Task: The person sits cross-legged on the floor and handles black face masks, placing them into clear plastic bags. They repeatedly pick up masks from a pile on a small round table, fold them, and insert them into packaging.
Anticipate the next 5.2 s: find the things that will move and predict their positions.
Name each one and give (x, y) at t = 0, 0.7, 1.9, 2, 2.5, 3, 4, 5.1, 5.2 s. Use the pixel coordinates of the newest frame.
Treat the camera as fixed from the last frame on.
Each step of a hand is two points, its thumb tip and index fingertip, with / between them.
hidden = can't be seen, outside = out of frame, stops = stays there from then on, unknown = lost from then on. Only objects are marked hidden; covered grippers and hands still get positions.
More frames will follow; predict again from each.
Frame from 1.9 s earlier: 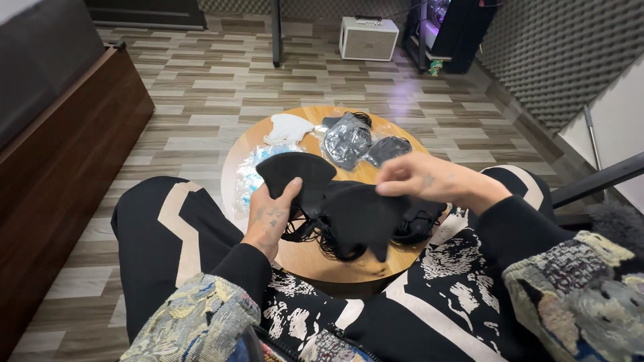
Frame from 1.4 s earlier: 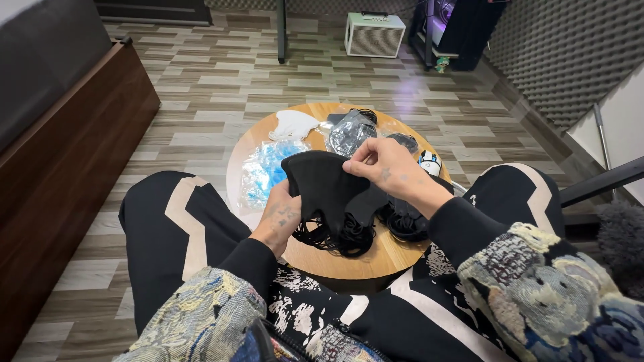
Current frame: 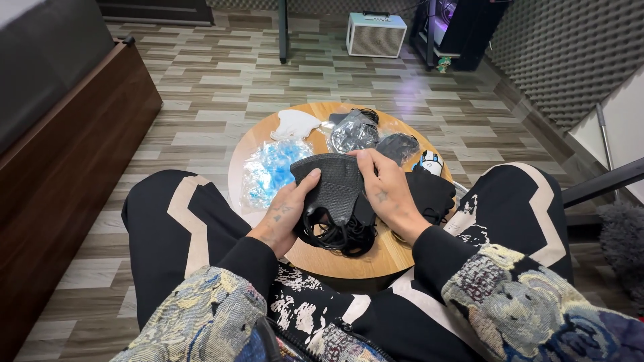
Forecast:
stack of black face masks: (330, 187) (312, 185) (306, 184) (304, 182) (314, 169) (325, 189) (341, 187) (322, 186) (305, 183)
black face mask: hidden (358, 199) (378, 179) (387, 176) (351, 212) (338, 188) hidden hidden hidden
left hand: (324, 164)/(329, 182) (312, 174)/(309, 183) (304, 173)/(298, 180) (304, 171)/(300, 179) (322, 169)/(314, 176) (336, 177)/(334, 179) (303, 153)/(314, 145) (329, 180)/(317, 189) (307, 177)/(298, 188)
right hand: (364, 149)/(347, 160) (369, 177)/(375, 174) (392, 172)/(391, 168) (396, 171)/(395, 167) (360, 184)/(361, 184) (352, 171)/(357, 167) (362, 161)/(356, 171) (367, 163)/(362, 172) (373, 175)/(376, 175)

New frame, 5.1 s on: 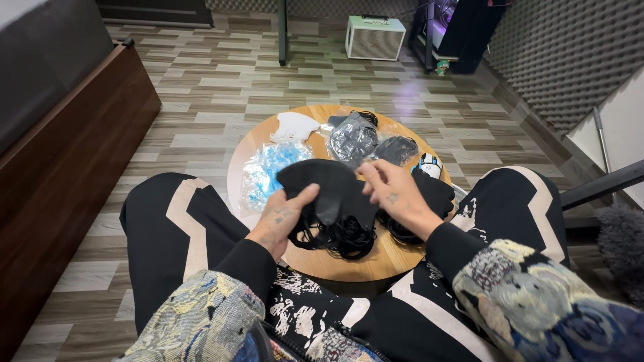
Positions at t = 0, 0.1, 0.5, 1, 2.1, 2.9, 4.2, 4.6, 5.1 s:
stack of black face masks: (320, 187) (303, 184) (301, 187) (304, 188) (316, 192) (334, 196) (346, 199) (350, 196) (352, 197)
black face mask: hidden (355, 200) (353, 200) (357, 194) (329, 196) (343, 195) hidden hidden hidden
left hand: (327, 182)/(315, 191) (305, 179)/(296, 189) (302, 182)/(293, 186) (307, 184)/(296, 188) (329, 187)/(322, 188) (318, 144)/(339, 168) (334, 182)/(324, 172) (331, 179)/(322, 183) (254, 188)/(236, 193)
right hand: (365, 165)/(360, 174) (371, 177)/(374, 177) (364, 201)/(371, 185) (371, 186)/(377, 182) (346, 182)/(351, 178) (350, 173)/(354, 169) (357, 165)/(352, 167) (349, 180)/(356, 183) (354, 182)/(359, 185)

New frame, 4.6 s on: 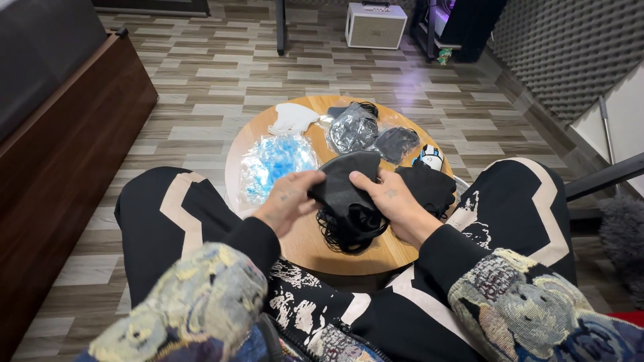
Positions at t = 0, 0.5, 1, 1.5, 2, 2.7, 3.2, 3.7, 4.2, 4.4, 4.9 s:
stack of black face masks: (348, 188) (351, 189) (350, 192) (350, 194) (357, 179) (355, 176) (353, 185) (357, 190) (379, 181) (387, 170) (381, 177)
clear plastic bag with blue print: hidden (278, 169) (278, 169) (278, 167) (307, 138) (320, 169) (319, 181) (315, 193) (345, 180) (341, 174) (337, 166)
left hand: (329, 171)/(320, 175) (253, 181)/(234, 185) (259, 178)/(248, 180) (257, 168)/(249, 166) (295, 147)/(295, 147) (329, 151)/(338, 127) (346, 147)/(347, 143) (314, 132)/(313, 145) (290, 115)/(295, 143) (321, 182)/(301, 153) (304, 138)/(311, 152)
right hand: (347, 172)/(355, 175) (352, 174)/(358, 176) (353, 178)/(359, 179) (354, 180)/(355, 185) (367, 162)/(356, 170) (362, 169)/(360, 152) (360, 178)/(354, 165) (364, 185)/(358, 174) (385, 172)/(382, 163) (393, 162)/(392, 156) (386, 168)/(387, 158)

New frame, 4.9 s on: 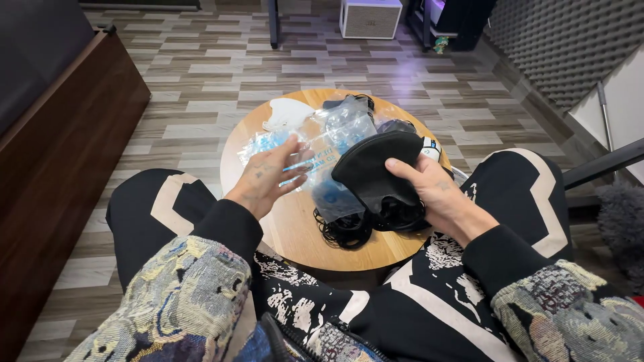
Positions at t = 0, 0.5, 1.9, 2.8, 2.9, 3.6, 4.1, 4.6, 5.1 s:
stack of black face masks: (376, 171) (373, 158) (382, 153) (360, 165) (360, 167) (350, 175) (340, 175) (337, 177) (292, 151)
clear plastic bag with blue print: (332, 161) (315, 167) (320, 209) (313, 190) (315, 190) (341, 174) (340, 173) (339, 177) (294, 147)
left hand: (298, 134)/(306, 148) (316, 139)/(310, 152) (347, 168)/(344, 149) (342, 159)/(342, 118) (342, 158)/(345, 118) (296, 99)/(274, 98) (328, 159)/(306, 156) (345, 163)/(327, 170) (289, 136)/(275, 149)
right hand: (380, 162)/(382, 152) (378, 154)/(377, 133) (371, 144)/(361, 133) (355, 162)/(354, 118) (352, 166)/(347, 103) (361, 167)/(372, 104) (353, 160)/(383, 98) (350, 159)/(378, 107) (358, 164)/(362, 163)

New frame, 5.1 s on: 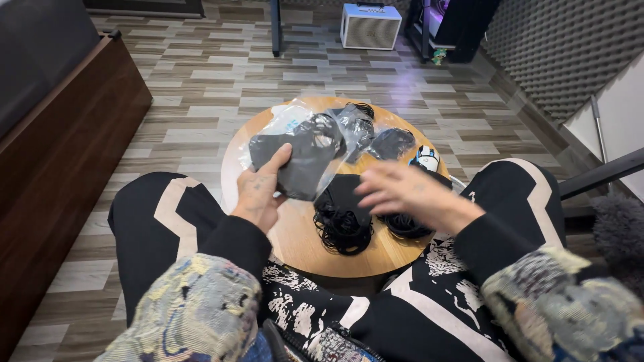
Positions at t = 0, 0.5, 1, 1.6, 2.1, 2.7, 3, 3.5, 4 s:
stack of black face masks: (297, 158) (338, 147) (337, 165) (349, 160) (593, 142) hidden hidden hidden hidden
clear plastic bag with blue print: (299, 154) (337, 143) (340, 169) (352, 165) (606, 148) hidden hidden hidden hidden
left hand: (295, 143)/(280, 155) (326, 157)/(319, 161) (336, 147)/(325, 158) (324, 138)/(313, 148) (253, 141)/(256, 140) (241, 149)/(244, 144) (243, 148)/(247, 144) (243, 150)/(246, 146) (252, 151)/(257, 147)
right hand: (362, 172)/(365, 171) (361, 161)/(360, 165) (353, 170)/(359, 181) (375, 169)/(374, 175) (544, 131)/(540, 134) (601, 181)/(607, 180) (595, 232)/(610, 223) unknown

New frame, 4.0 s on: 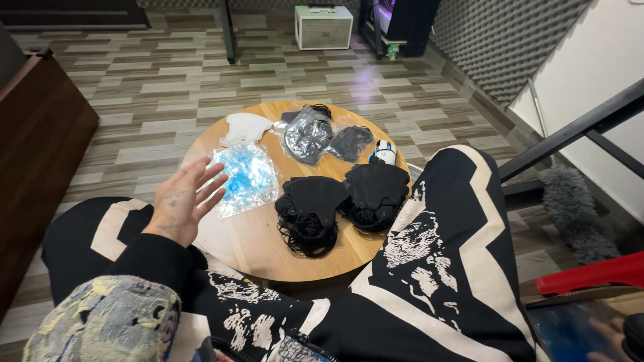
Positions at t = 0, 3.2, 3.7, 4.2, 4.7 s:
thick bundle of black face masks: hidden hidden hidden (559, 135) (357, 170)
left hand: (204, 162)/(210, 159) (234, 191)/(240, 189) (237, 182)/(241, 182) (368, 106)/(375, 120) (330, 142)/(322, 155)

